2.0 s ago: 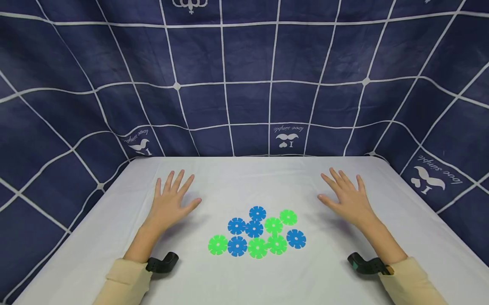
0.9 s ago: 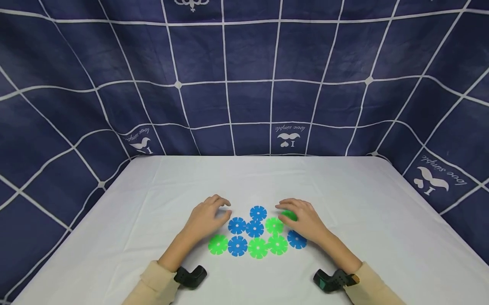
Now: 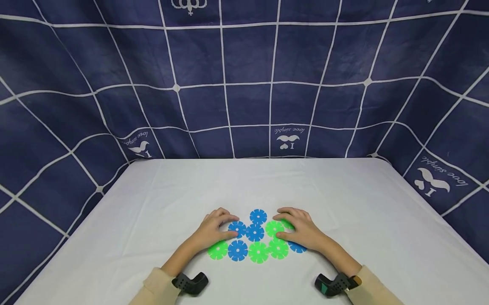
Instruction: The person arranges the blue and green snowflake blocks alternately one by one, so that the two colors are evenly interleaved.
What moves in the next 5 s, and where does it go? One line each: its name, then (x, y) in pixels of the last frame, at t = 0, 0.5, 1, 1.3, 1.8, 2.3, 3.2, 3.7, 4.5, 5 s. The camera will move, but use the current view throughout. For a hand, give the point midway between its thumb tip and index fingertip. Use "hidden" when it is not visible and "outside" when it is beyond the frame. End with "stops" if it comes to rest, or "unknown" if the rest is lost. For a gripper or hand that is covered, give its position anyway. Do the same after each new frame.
blue snowflake block: (237, 230) (237, 228) (234, 223) (233, 223) (230, 217) (213, 205) (204, 208) stops
green snowflake block: (274, 229) (275, 228) (277, 226) (278, 225) (278, 225) (277, 226) (277, 225) (278, 224) (281, 221) (278, 217)
left hand: (236, 230) (236, 230) (232, 223) (231, 221) (227, 215) (210, 203) (198, 206) stops
right hand: (273, 229) (274, 231) (275, 225) (276, 224) (275, 223) (275, 223) (275, 223) (276, 222) (279, 218) (275, 213)

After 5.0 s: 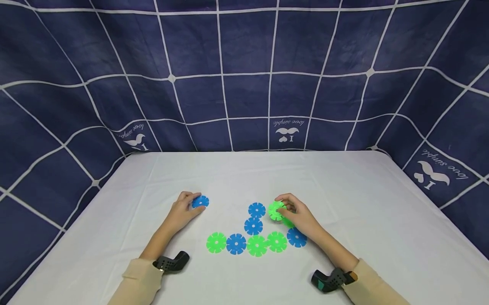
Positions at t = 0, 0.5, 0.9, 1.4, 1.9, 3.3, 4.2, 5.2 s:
green snowflake block: (277, 211) (262, 206) (244, 203) (226, 200) (221, 200) stops
right hand: (274, 207) (261, 202) (240, 199) (224, 198) (219, 200) (215, 209) (219, 210) (252, 208)

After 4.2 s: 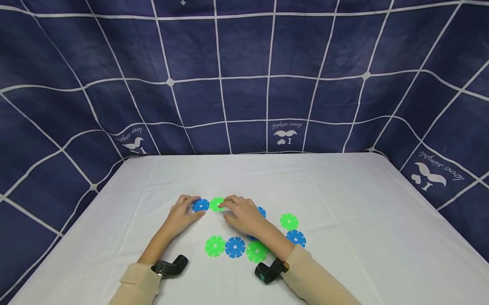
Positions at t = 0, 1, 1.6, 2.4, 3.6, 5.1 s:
blue snowflake block: (259, 213) (259, 213) (257, 214) (256, 210) (254, 199) (236, 202)
right hand: (217, 213) (251, 211) (252, 214) (249, 211) (249, 198) (231, 207)

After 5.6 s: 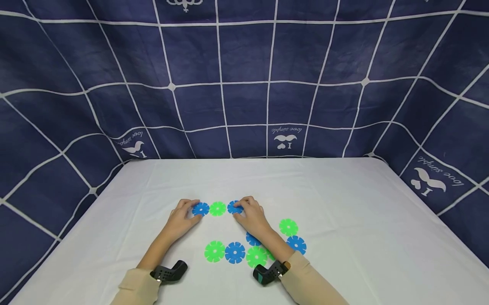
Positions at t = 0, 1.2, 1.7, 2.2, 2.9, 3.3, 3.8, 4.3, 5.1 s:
right hand: (230, 212) (229, 212) (229, 212) (229, 212) (229, 212) (229, 212) (229, 211) (218, 226) (208, 255)

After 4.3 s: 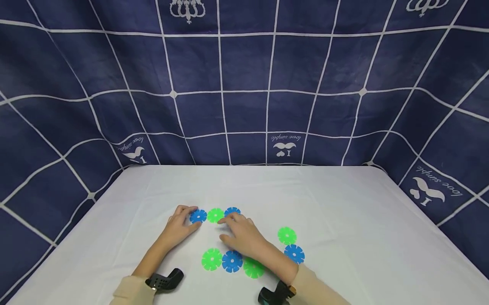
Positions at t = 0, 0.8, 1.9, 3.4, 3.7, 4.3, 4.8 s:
green snowflake block: (212, 259) (212, 259) (225, 240) (250, 215) stops
right hand: (215, 233) (205, 263) (218, 238) (244, 221) stops

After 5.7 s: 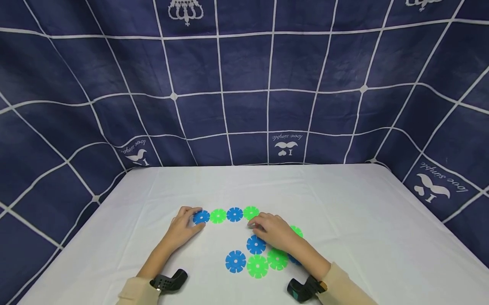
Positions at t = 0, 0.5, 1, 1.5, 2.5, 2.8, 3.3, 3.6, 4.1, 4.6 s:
blue snowflake block: (256, 244) (255, 244) (255, 234) (261, 219) (270, 213) stops
right hand: (247, 232) (250, 249) (249, 234) (259, 217) (268, 216) (266, 217) stops

